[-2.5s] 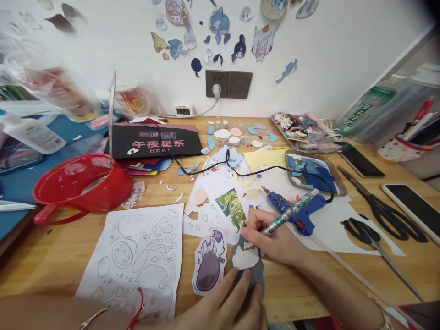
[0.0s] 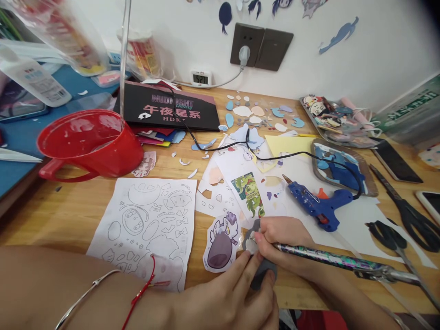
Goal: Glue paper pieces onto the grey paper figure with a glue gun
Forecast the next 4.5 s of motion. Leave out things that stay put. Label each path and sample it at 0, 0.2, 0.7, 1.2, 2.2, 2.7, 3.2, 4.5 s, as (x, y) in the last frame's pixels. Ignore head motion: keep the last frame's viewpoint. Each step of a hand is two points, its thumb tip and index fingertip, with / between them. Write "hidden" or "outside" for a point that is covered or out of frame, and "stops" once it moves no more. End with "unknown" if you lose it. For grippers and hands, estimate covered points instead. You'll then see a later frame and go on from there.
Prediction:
patterned mechanical pencil: (333, 260) (334, 260) (335, 261) (334, 260) (338, 254) (339, 253) (338, 253) hidden
right hand: (257, 228)/(271, 253) (256, 229)/(269, 255) (255, 231)/(274, 254) (253, 233)/(272, 255) (258, 227)/(275, 247) (258, 227)/(275, 249) (260, 226)/(280, 248) unknown

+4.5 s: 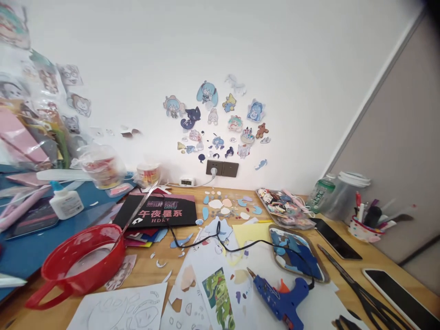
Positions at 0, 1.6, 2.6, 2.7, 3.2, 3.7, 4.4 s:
patterned mechanical pencil: hidden outside (190, 272) (183, 274) stops
small lilac paper piece: hidden hidden (257, 329) (255, 329) outside (226, 305) (227, 303)

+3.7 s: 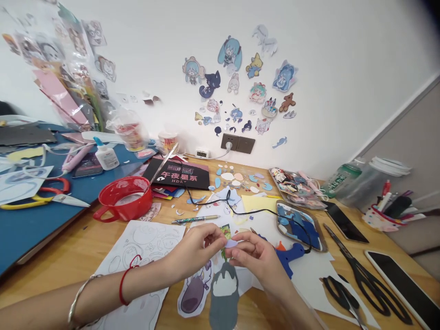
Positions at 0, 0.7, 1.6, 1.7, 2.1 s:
right hand: (233, 250)/(233, 241) (235, 239)/(232, 242) (231, 241)/(227, 248) stops

